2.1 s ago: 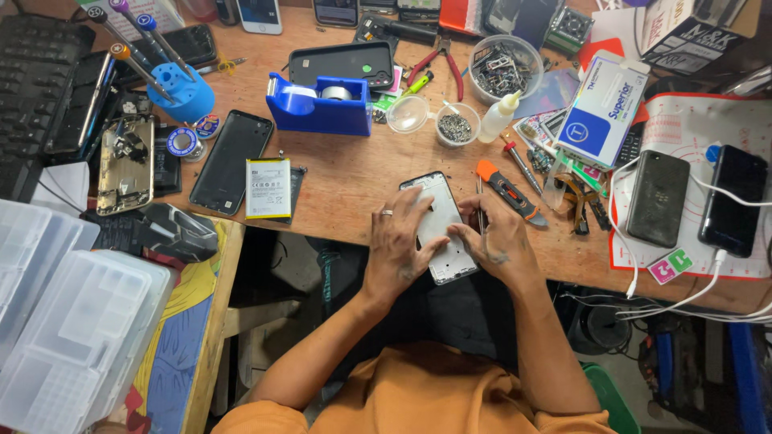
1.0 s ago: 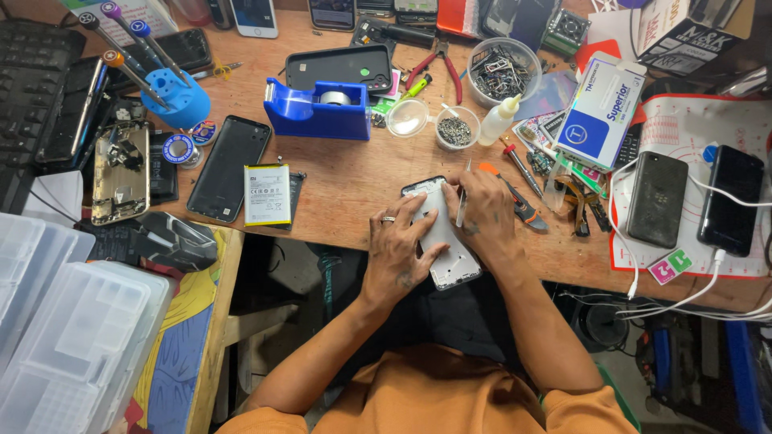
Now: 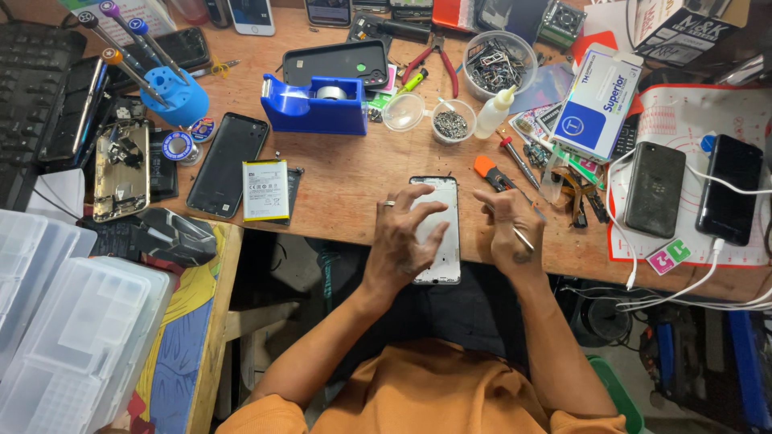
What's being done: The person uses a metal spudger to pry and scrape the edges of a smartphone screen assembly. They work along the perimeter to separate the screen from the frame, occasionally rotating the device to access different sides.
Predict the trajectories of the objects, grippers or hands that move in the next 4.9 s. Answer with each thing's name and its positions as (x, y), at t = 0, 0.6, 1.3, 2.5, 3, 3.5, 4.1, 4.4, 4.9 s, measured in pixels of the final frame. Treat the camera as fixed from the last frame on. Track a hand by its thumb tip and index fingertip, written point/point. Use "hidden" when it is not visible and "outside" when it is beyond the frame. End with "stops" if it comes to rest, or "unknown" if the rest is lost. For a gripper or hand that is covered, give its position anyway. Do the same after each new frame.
thin metal spudger: (513, 228) (480, 225) (477, 225) (474, 222) (481, 207) (454, 195) (454, 196) (465, 198) (498, 222)
left hand: (443, 230)/(441, 210) (460, 238)/(454, 208) (459, 238)/(455, 209) (456, 234)/(455, 203) (453, 224)/(449, 210) (451, 227)/(447, 214) (454, 227)/(448, 218) (455, 226)/(447, 215) (448, 201)/(446, 191)
right hand: (501, 195)/(478, 191) (466, 208)/(474, 208) (465, 207)/(473, 208) (463, 203)/(472, 205) (463, 191)/(464, 182) (448, 186)/(462, 186) (448, 186)/(462, 183) (452, 187)/(461, 182) (476, 196)/(478, 207)

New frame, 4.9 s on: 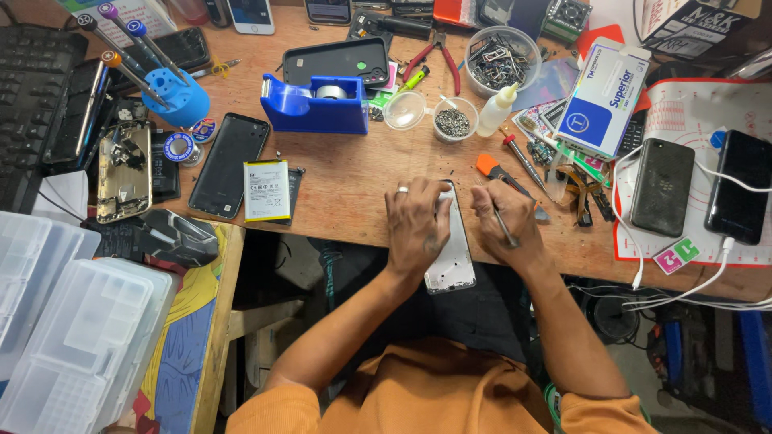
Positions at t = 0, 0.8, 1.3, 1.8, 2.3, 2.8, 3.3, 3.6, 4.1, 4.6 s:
silver phone frame with black rim: (445, 236) (452, 240) (454, 237) (453, 239) (453, 240) (452, 239) (450, 233) (444, 236) (449, 250) (415, 223)
thin metal spudger: (499, 219) (472, 209) (507, 248) (484, 235) (502, 228) (487, 239) (497, 234) (503, 218) (500, 211) (506, 208)
left hand: (448, 200)/(446, 189) (451, 185)/(451, 181) (458, 229)/(446, 198) (457, 233)/(445, 201) (470, 219)/(443, 179) (430, 167)/(433, 167) (439, 218)/(417, 189) (429, 206)/(425, 179) (473, 263)/(432, 192) (456, 233)/(420, 173)
right hand: (477, 193)/(479, 205) (459, 186)/(468, 191) (485, 227)/(484, 213) (467, 220)/(472, 213) (484, 218)/(486, 208) (470, 221)/(474, 213) (477, 215)/(483, 209) (472, 209)/(484, 198) (473, 195)/(480, 192) (476, 202)/(481, 195)

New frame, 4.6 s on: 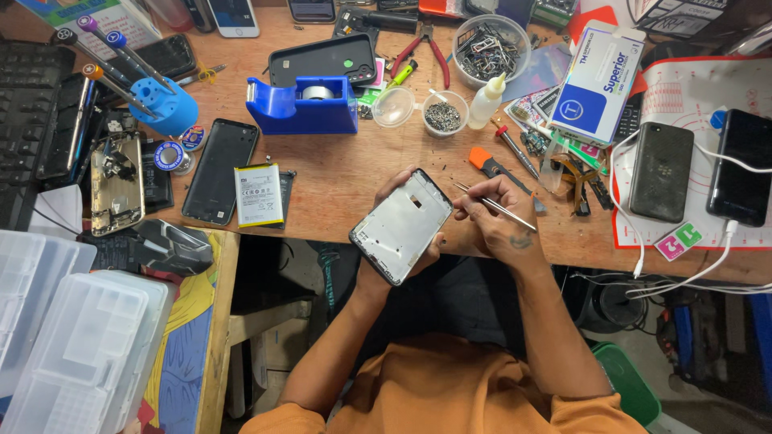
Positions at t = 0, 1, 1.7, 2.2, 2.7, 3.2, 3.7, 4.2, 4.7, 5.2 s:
silver phone frame with black rim: (402, 225) (409, 227) (399, 222) (387, 208) stops
thin metal spudger: (496, 206) (479, 220) (494, 217) (501, 253) (468, 249) (461, 256) (459, 242) (463, 252) (458, 245) (462, 257)
left hand: (444, 233)/(405, 174) (445, 245)/(420, 178) (435, 239)/(408, 176) (417, 225)/(406, 177) (419, 218)/(406, 177) (419, 218)/(406, 177) (412, 215)/(412, 215) (411, 222)/(411, 224) (411, 221)/(410, 227) (416, 221)/(417, 225)
right hand: (466, 201)/(471, 194) (457, 212)/(466, 206) (463, 211)/(474, 206) (482, 224)/(460, 207) (451, 234)/(461, 230) (445, 238)/(457, 241) (439, 225)/(452, 225) (448, 233)/(459, 235) (440, 228)/(451, 230) (448, 240)/(458, 242)

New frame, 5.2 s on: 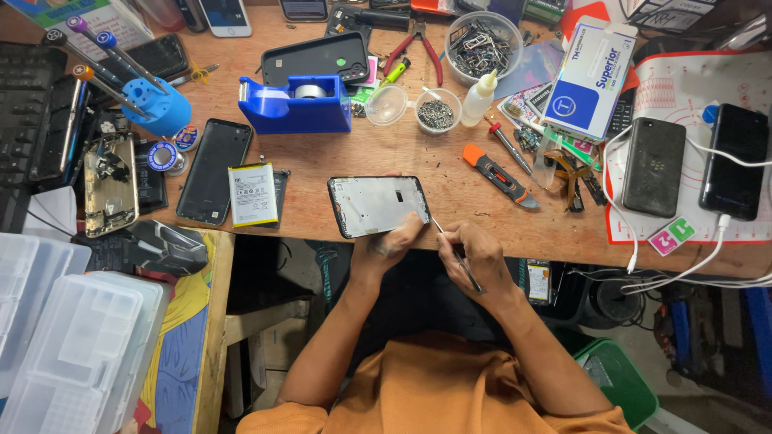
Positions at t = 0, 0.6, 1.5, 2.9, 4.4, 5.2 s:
silver phone frame with black rim: (380, 206) (380, 208) (366, 211) (400, 229) (382, 214) (382, 215)
thin metal spudger: (456, 253) (451, 235) (477, 218) (447, 217) (455, 234) (446, 240)
left hand: (410, 219)/(411, 222) (404, 218)/(405, 224) (402, 221)/(388, 187) (411, 242)/(415, 253) (404, 224)/(407, 226) (411, 226)/(412, 234)
right hand: (442, 237)/(452, 239) (435, 219)/(445, 220) (456, 210)/(448, 195) (439, 213)/(438, 207) (441, 216)/(444, 214) (440, 233)/(436, 217)

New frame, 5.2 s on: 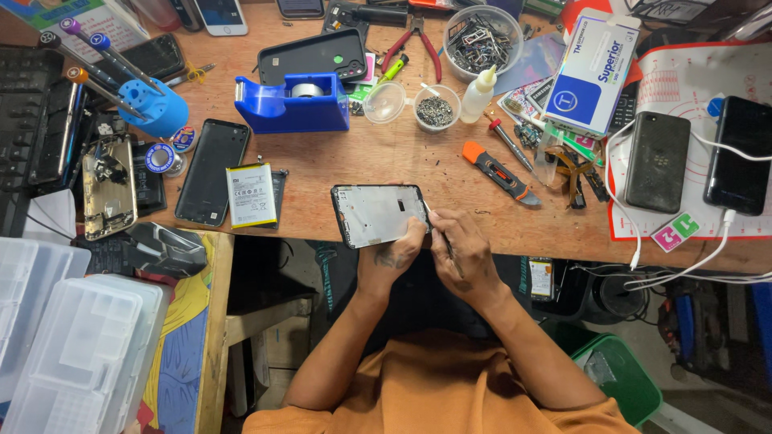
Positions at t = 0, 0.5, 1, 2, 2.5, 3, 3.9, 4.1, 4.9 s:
silver phone frame with black rim: (380, 215) (379, 214) (359, 206) (354, 207) (363, 210) (359, 206) (380, 230) (385, 236) (371, 221)
thin metal spudger: (444, 239) (441, 224) (455, 210) (458, 198) (442, 207) (436, 201) (444, 209) stops
left hand: (409, 225)/(410, 232) (408, 218)/(411, 222) (397, 212)/(398, 210) (389, 219)/(390, 221) (396, 226)/(395, 196) (391, 222)/(396, 213) (409, 235)/(408, 199) stops
right hand: (438, 231)/(434, 216) (433, 215)/(429, 204) (444, 207)/(434, 192) (443, 195)/(435, 184) (424, 195)/(429, 197) (418, 192)/(429, 192) (423, 203)/(428, 197) (425, 206)/(432, 200) (433, 207)/(442, 200)

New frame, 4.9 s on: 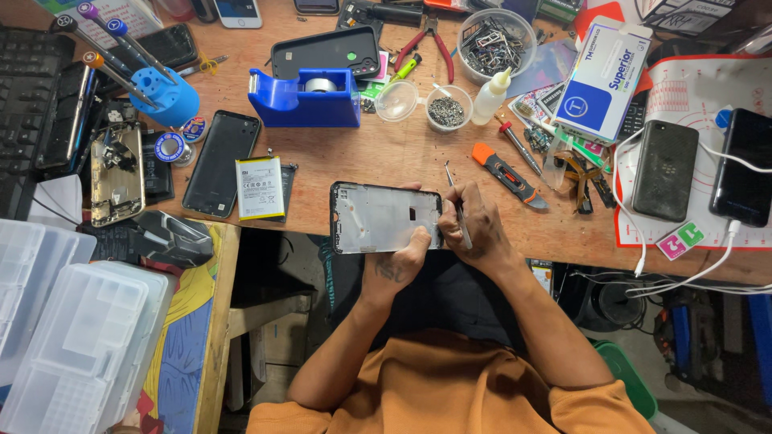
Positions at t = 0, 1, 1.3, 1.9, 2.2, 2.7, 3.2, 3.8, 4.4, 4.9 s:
silver phone frame with black rim: (386, 218) (377, 210) (392, 217) (412, 219) (401, 213) (398, 209) (380, 200) (379, 199) (402, 195) (394, 194)
thin metal spudger: (458, 206) (475, 211) (467, 217) (454, 216) (459, 213) (461, 218) (483, 209) (471, 220) (452, 228) (456, 220)
left hand: (421, 232)/(421, 199) (411, 228)/(412, 193) (424, 236)/(424, 212) (416, 228)/(424, 261) (418, 235)/(418, 248) (421, 229)/(419, 242) (410, 216)/(408, 220) (399, 218)/(415, 194) (426, 196)/(428, 217) (409, 191)/(423, 204)
right hand: (446, 207)/(455, 200) (455, 199)/(452, 202) (446, 207)/(443, 200) (447, 209)/(455, 203) (448, 211)/(455, 203) (448, 212)/(454, 205) (467, 199)/(466, 205) (450, 216)/(447, 207) (437, 219)/(444, 212) (441, 217)/(443, 210)

